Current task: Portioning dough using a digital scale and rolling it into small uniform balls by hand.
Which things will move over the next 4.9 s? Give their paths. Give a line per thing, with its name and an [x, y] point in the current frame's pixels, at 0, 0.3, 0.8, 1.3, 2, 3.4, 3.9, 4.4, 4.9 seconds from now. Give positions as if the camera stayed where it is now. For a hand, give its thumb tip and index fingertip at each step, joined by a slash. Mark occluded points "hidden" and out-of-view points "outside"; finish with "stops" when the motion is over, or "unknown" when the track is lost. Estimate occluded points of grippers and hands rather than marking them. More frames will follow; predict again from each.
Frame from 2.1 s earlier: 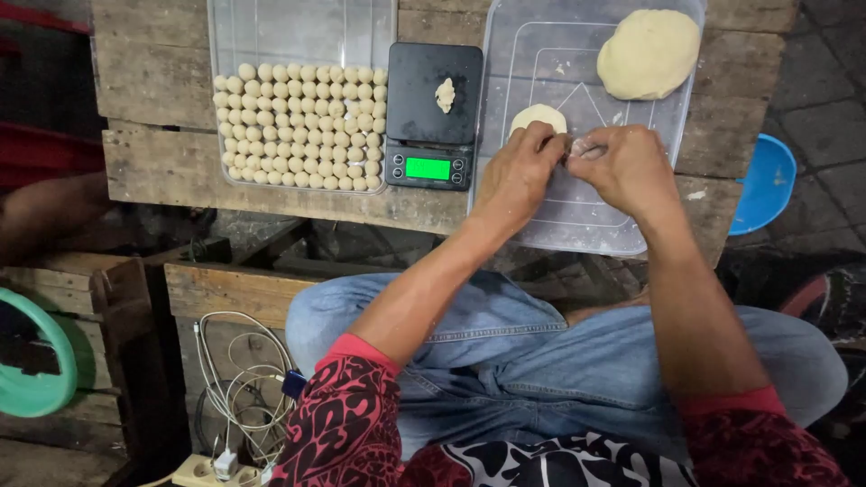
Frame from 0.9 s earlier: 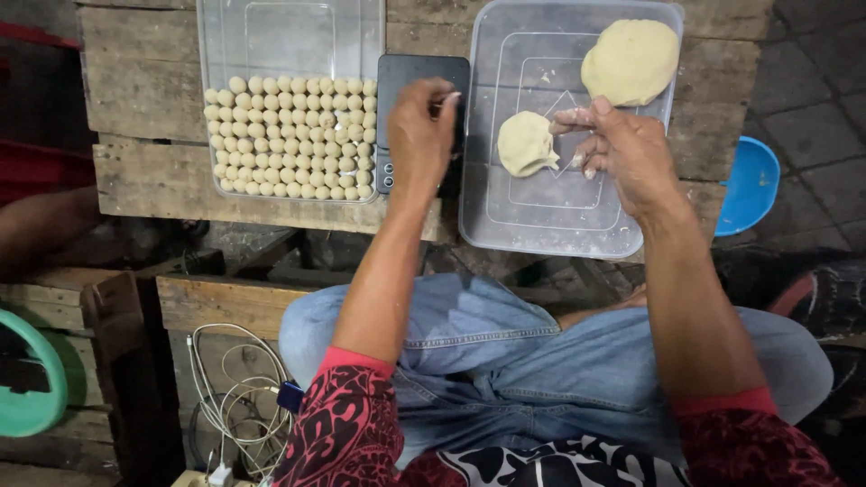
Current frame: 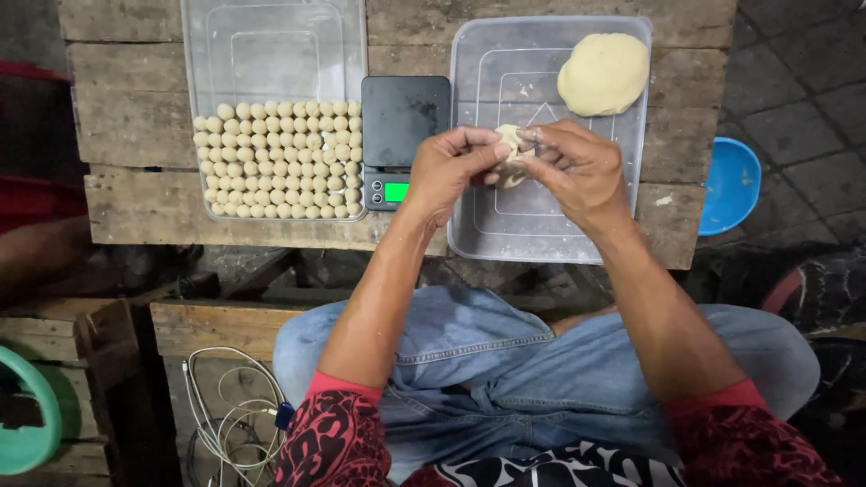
small dough piece: [510, 141] [520, 146] [511, 135] [523, 138] hidden hidden hidden hidden [416, 112]
left hand: [505, 149]/[498, 141] [528, 175]/[520, 131] [514, 141]/[508, 139] [519, 141]/[518, 128] [476, 142]/[524, 131] [530, 185]/[543, 146] [541, 190]/[543, 178] [538, 182]/[561, 178] [440, 122]/[424, 93]
right hand: [515, 163]/[522, 134] [532, 144]/[540, 136] [526, 141]/[526, 141] [527, 142]/[532, 129] [497, 223]/[493, 153] [493, 220]/[511, 153] [499, 252]/[486, 181] [536, 202]/[547, 118] [566, 127]/[575, 55]

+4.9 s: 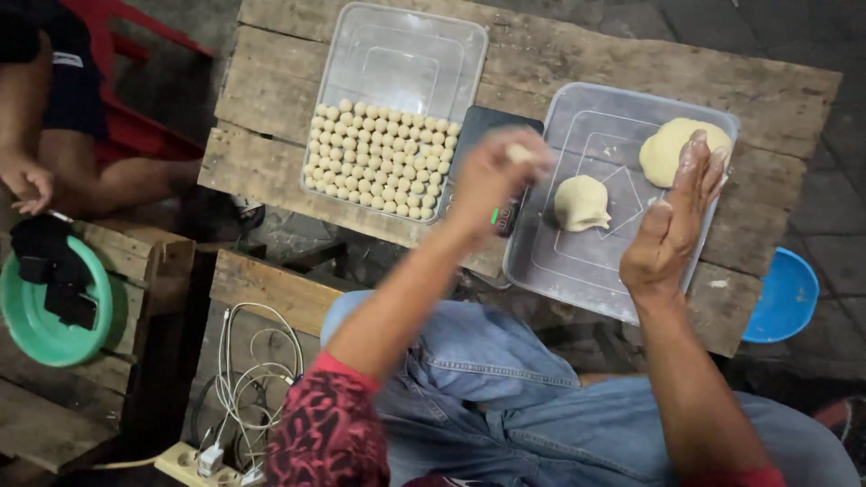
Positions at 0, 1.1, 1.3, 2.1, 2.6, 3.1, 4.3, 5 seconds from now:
small dough piece: hidden hidden hidden hidden hidden [607, 236] [596, 185] [563, 175]
left hand: [536, 168]/[530, 139] [322, 117]/[342, 97] [320, 121]/[340, 99] [580, 241]/[598, 198] [585, 229]/[605, 202] [579, 229]/[600, 199] [594, 202]/[595, 178] [530, 167]/[525, 151]
right hand: [659, 202]/[685, 143] [652, 188]/[655, 157] [648, 189]/[656, 162] [594, 233]/[617, 221] [600, 237]/[613, 223] [617, 242]/[624, 233] [599, 251]/[609, 197] [652, 210]/[650, 195]

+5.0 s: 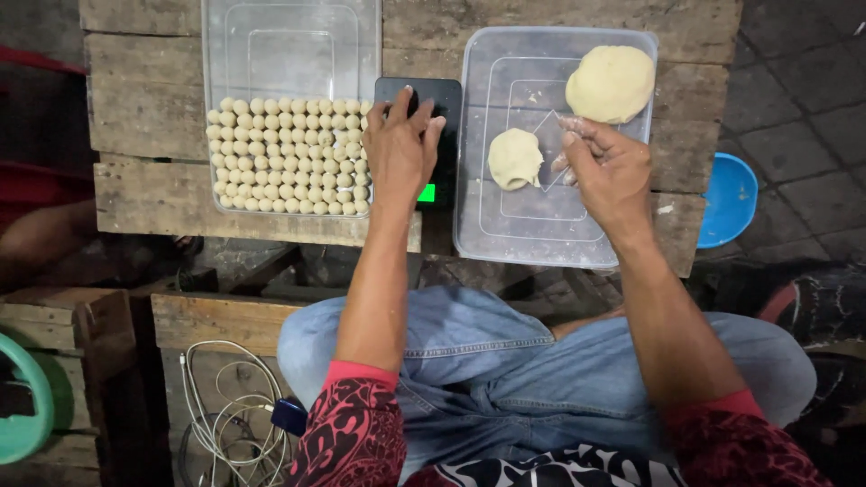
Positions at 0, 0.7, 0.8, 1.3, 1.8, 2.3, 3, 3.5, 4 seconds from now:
small dough piece: [475, 123] [443, 121] [485, 127] [527, 148] [528, 155] hidden hidden hidden hidden
left hand: [441, 123]/[432, 106] [449, 135]/[436, 124] [481, 144]/[474, 131] [515, 154]/[515, 145] [515, 133]/[535, 132] [516, 158]/[562, 162] [542, 266]/[566, 274] [547, 415]/[539, 345] [512, 335]/[545, 346]
right hand: [570, 138]/[564, 123] [533, 158]/[545, 140] [521, 168]/[531, 133] [540, 158]/[542, 151] [523, 159]/[539, 152] [534, 210]/[540, 123] [538, 301]/[553, 221] [495, 432]/[502, 376] [503, 410]/[512, 331]

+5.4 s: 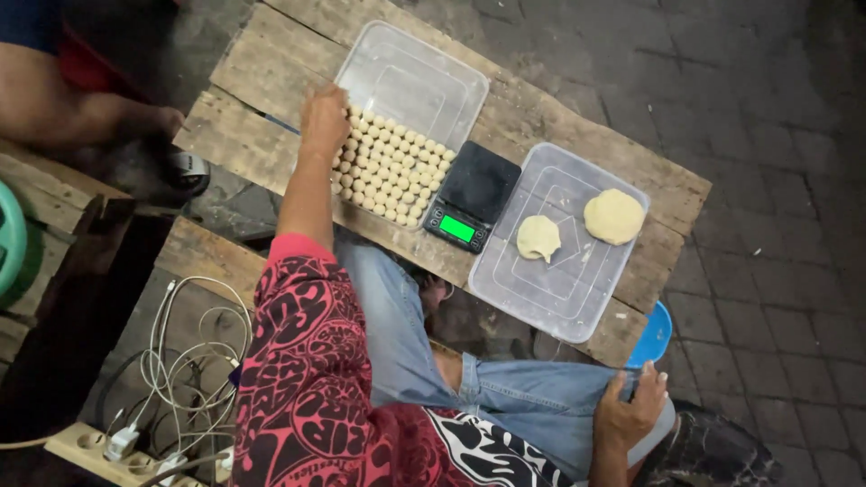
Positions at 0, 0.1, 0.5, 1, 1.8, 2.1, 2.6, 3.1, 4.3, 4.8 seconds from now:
medium dough lump: [539, 237] [539, 237] [539, 237] [539, 237] [559, 304] [677, 314] [556, 254] [552, 224] [551, 259] [530, 220]
left hand: [334, 114]/[344, 93] [334, 122]/[342, 88] [369, 140]/[361, 104] [519, 308]/[521, 284] [507, 309]/[518, 281] [508, 311]/[519, 281] [511, 312]/[520, 283] [511, 316]/[524, 300] [501, 316]/[517, 305] [504, 313]/[518, 298]
right hand: [620, 379]/[648, 365] [623, 375]/[650, 362] [620, 368]/[648, 355] [535, 273]/[578, 239] [560, 299]/[578, 297] [654, 310]/[699, 317] [551, 314]/[564, 299] [534, 221]/[549, 191] [511, 286]/[537, 260] [517, 219]/[547, 188]

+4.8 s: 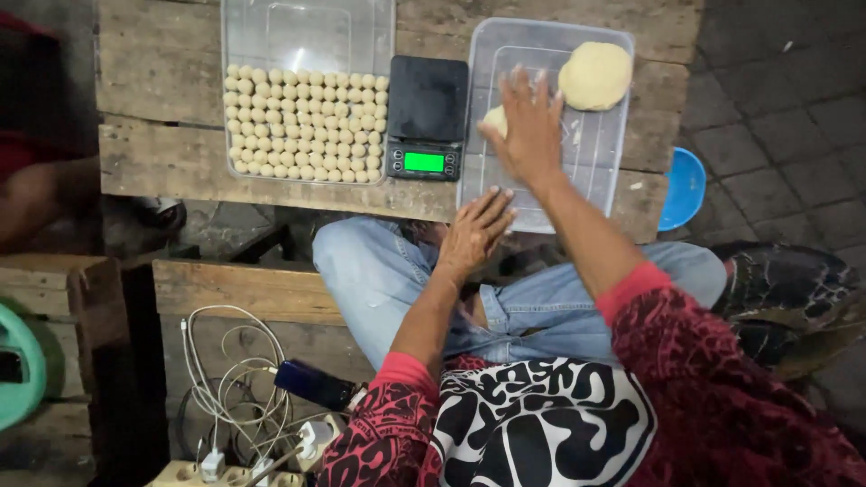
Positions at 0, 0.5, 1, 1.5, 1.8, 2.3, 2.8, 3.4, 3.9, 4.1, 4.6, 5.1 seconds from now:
medium dough lump: [498, 123] [507, 100] [534, 142] [533, 121] [541, 147] [512, 153] [501, 140] [499, 147] [517, 149] stops
left hand: [505, 232]/[515, 211] [503, 233]/[513, 212] [504, 229]/[511, 212] [506, 229]/[512, 211] [506, 227]/[512, 210] [507, 229]/[512, 212] [510, 235]/[516, 217] [504, 234]/[512, 216] [508, 235]/[518, 217] [509, 235]/[521, 221] [518, 221]/[525, 200] [512, 208]/[541, 178]
right hand: [483, 127]/[503, 79] [497, 94]/[504, 82] [535, 150]/[545, 128] [507, 136]/[549, 99] [526, 164]/[554, 128] [500, 175]/[531, 117] [478, 133]/[495, 91] [494, 151]/[516, 99] [528, 191]/[553, 165] [515, 194]/[550, 167] [532, 184]/[546, 173] [535, 189]/[545, 179]

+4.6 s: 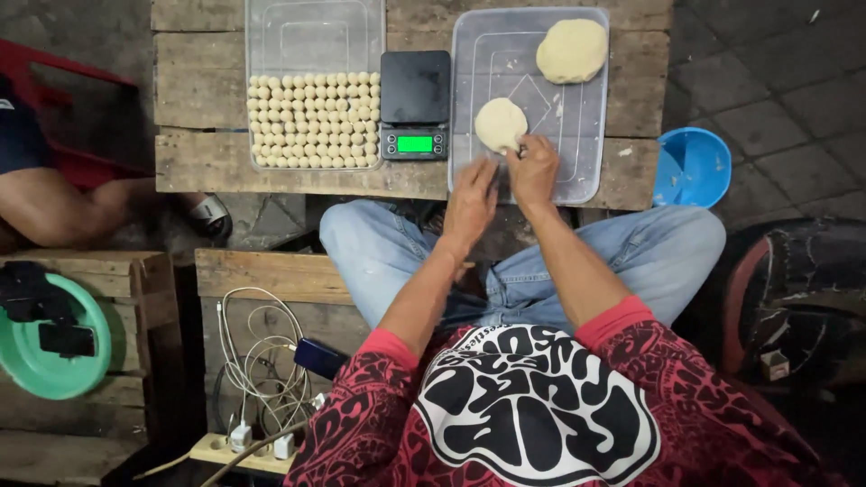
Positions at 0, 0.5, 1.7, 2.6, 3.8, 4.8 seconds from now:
small dough piece: hidden hidden [479, 174] [398, 91] [398, 91] [478, 211]
left hand: [495, 188]/[499, 167] [490, 178]/[512, 146] [484, 174]/[483, 171] [465, 177]/[471, 156] [483, 179]/[481, 175] [478, 222]/[477, 211]
right hand: [507, 154]/[517, 142] [512, 160]/[521, 151] [523, 175]/[511, 178] [487, 162]/[506, 152] [515, 171]/[504, 187] [483, 219]/[488, 201]

